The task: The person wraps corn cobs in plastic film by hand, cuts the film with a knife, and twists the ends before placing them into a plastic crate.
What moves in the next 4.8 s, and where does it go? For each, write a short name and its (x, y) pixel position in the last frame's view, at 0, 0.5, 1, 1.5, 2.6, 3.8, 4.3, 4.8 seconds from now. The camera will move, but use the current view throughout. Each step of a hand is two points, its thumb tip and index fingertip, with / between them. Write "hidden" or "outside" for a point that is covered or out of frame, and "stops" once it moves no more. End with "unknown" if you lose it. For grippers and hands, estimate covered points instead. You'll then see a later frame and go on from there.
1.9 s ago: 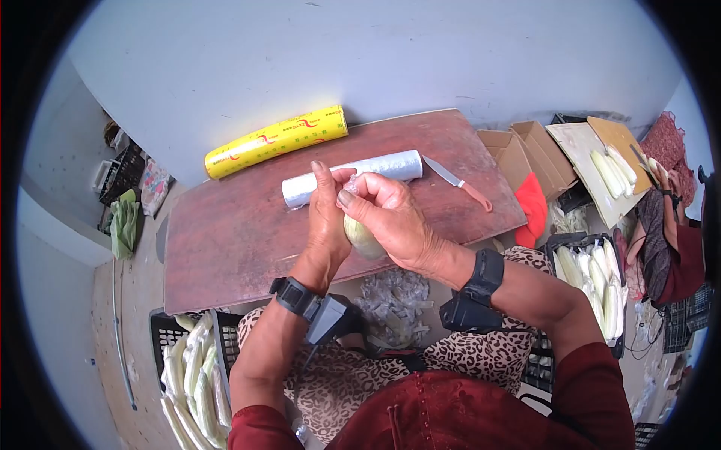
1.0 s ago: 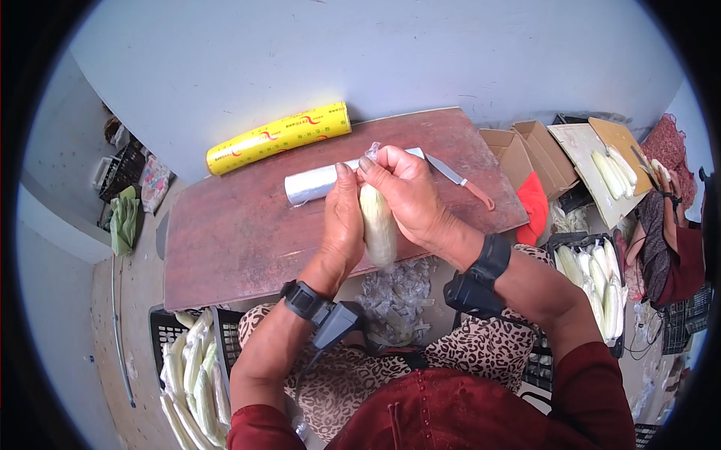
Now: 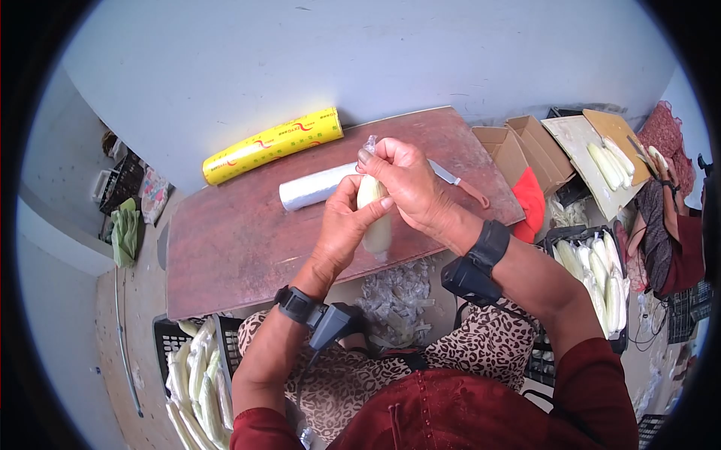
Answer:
film-wrapped corn cob: (374, 214) (381, 226) (367, 226) (360, 247) (354, 315) (364, 315) stops
left hand: (390, 198)/(378, 183) (384, 193)/(383, 176) (381, 196)/(382, 183) (360, 194)/(380, 202) (352, 270)/(365, 276) (357, 271)/(364, 281) stops
right hand: (360, 154)/(362, 167) (356, 158)/(364, 171) (362, 157)/(361, 171) (355, 175)/(358, 186) (352, 250)/(354, 251) (369, 226)/(377, 224) (461, 187)/(466, 176) (469, 185)/(474, 184)

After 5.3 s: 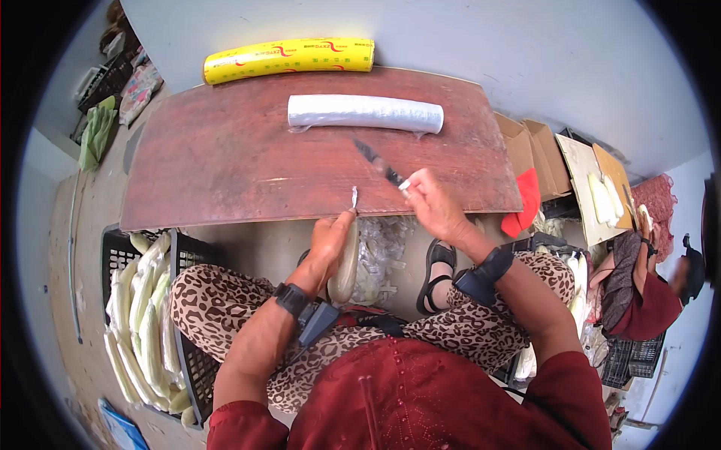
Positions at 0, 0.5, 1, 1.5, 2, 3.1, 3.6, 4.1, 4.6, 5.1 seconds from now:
film-wrapped corn cob: (346, 261) (346, 261) (346, 261) (346, 263) (341, 264) (346, 230) (337, 215) (359, 217) (390, 228) (394, 233)
knife with an orange-red handle: (400, 182) (373, 211) (370, 211) (361, 208) (384, 222) (396, 217) (386, 226) (408, 211) (434, 205) (411, 194)
left hand: (350, 212)/(353, 228) (351, 209)/(359, 224) (351, 211)/(358, 230) (349, 209)/(356, 231) (352, 212)/(352, 231) (316, 172)/(326, 180) (294, 167)/(303, 167) (321, 177)/(327, 185) (387, 262)/(365, 206) (404, 253)/(406, 198)
right hand: (408, 190)/(413, 183) (382, 219)/(388, 210) (379, 223)/(386, 216) (379, 226)/(380, 217) (402, 239)/(401, 231) (394, 231)/(405, 228) (380, 242)/(371, 239) (401, 226)/(395, 232) (431, 226)/(423, 233) (408, 215)/(405, 224)

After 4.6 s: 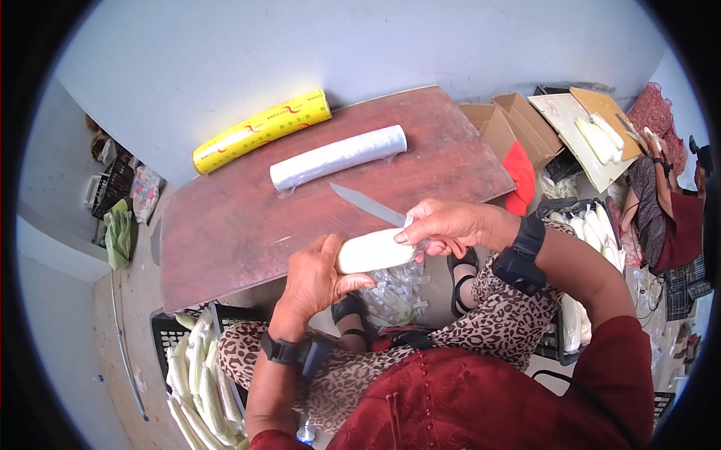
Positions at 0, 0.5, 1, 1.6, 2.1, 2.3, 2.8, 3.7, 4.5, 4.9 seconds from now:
film-wrapped corn cob: (370, 252) (372, 256) (359, 260) (364, 278) (366, 277) (367, 277) (360, 275) (364, 281) (363, 269) (363, 269)
knife with an orange-red handle: (400, 220) (377, 218) (368, 189) (396, 135) (385, 190) (385, 188) (383, 178) (378, 200) (397, 203) (390, 213)
left hand: (375, 281)/(346, 241) (388, 269)/(374, 223) (382, 247)/(371, 226) (389, 259)/(390, 245) (384, 250)/(389, 239) (381, 235)/(394, 237) (372, 235)/(382, 243) (376, 234)/(388, 239) stops
right hand: (400, 239)/(403, 247) (375, 237)/(382, 244) (373, 218)/(377, 211) (384, 164)/(388, 157) (378, 221)/(386, 217) (378, 220)/(384, 214) (372, 201)/(374, 195) (376, 222)/(378, 214) (368, 201)/(392, 218) (368, 218)/(390, 235)

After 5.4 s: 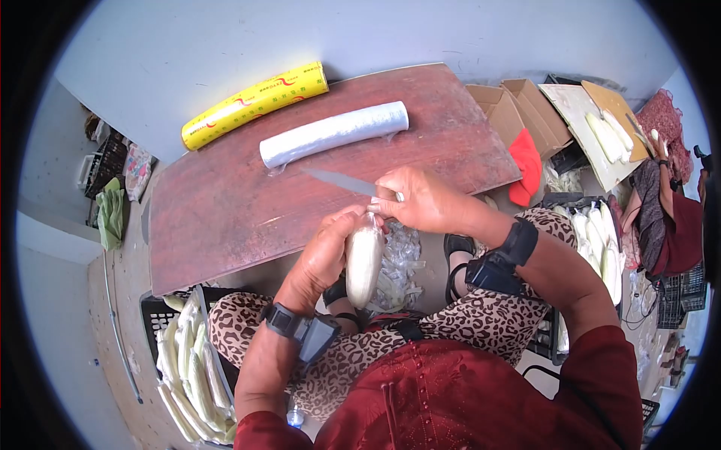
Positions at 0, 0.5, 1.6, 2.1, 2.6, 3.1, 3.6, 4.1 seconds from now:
film-wrapped corn cob: (364, 261) (357, 255) (366, 250) (377, 260) (376, 250) (372, 258) (377, 250) (375, 259)
left hand: (366, 213)/(383, 221) (370, 218)/(376, 222) (379, 220)/(385, 220) (404, 249)/(398, 218) (380, 235)/(378, 216) (357, 213)/(381, 219) (382, 240)/(380, 216) (393, 251)/(380, 221)
right hand: (377, 207)/(386, 212) (362, 195)/(388, 213) (368, 206)/(396, 215) (380, 210)/(391, 212) (379, 204)/(392, 205) (374, 201)/(384, 201) (375, 195)/(388, 198) (377, 193)/(390, 194)

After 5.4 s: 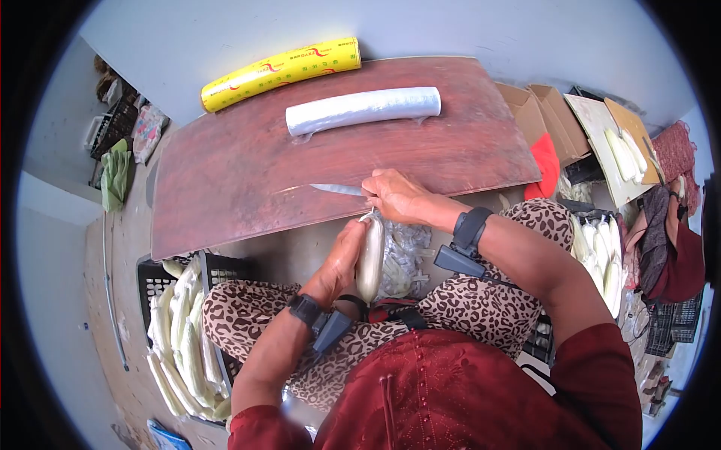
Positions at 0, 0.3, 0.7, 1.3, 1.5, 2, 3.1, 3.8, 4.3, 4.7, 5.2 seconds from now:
film-wrapped corn cob: (370, 258) (369, 259) (364, 256) (362, 254) (362, 254) (362, 253) (361, 253) (366, 269) (330, 219) (340, 208) (389, 196)
knife with an orange-red handle: (367, 192) (364, 188) (366, 188) (394, 196) (390, 206) (381, 207) (413, 219) (383, 192) (404, 177) (418, 158) (450, 161)
left hand: (365, 222)/(375, 227) (366, 216)/(377, 220) (368, 209)/(378, 217) (365, 211)/(370, 226) (366, 209)/(371, 225) (366, 211)/(371, 224) (366, 210)/(368, 226) (384, 232)/(387, 240) (301, 180)/(342, 185) (304, 168)/(339, 169) (361, 148)/(396, 161)
right hand: (370, 200)/(378, 198) (368, 198)/(372, 196) (367, 198)/(370, 193) (394, 207)/(404, 201) (391, 214)/(399, 209) (394, 220)/(400, 213) (434, 236)/(431, 228) (396, 200)/(397, 194) (417, 189)/(416, 179) (421, 164)/(419, 152) outside

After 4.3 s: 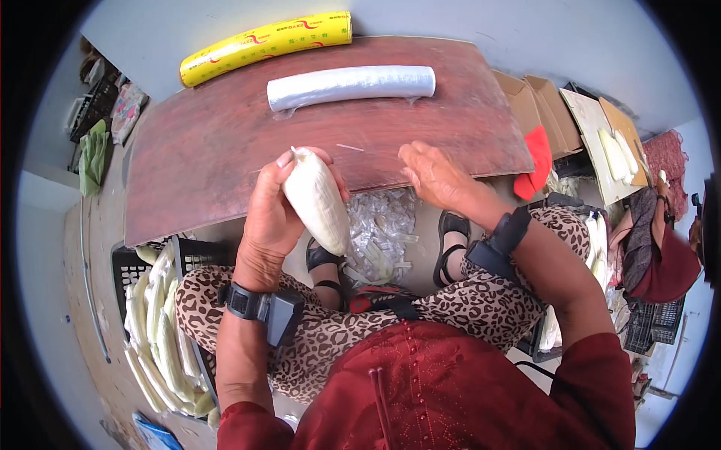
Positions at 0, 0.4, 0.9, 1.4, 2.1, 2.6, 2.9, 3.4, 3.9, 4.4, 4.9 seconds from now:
film-wrapped corn cob: (317, 201) (327, 188) (385, 177) (427, 176) (399, 125) (472, 129) (557, 168) (608, 222) (590, 224) (580, 227) (584, 234)
knife with an orange-red handle: (397, 157) (413, 138) (450, 143) stops
left hand: (285, 155)/(331, 163) (289, 141)/(328, 145) (356, 121)/(393, 139) (390, 99)/(450, 143) (323, 71)/(372, 77) (375, 57)/(440, 65) (542, 161)/(538, 152) (527, 167)/(521, 172) (507, 172)/(502, 179) (504, 173)/(499, 181) (502, 176)/(495, 184)
right hand: (410, 171)/(409, 161) (415, 145)/(415, 132) outside unknown

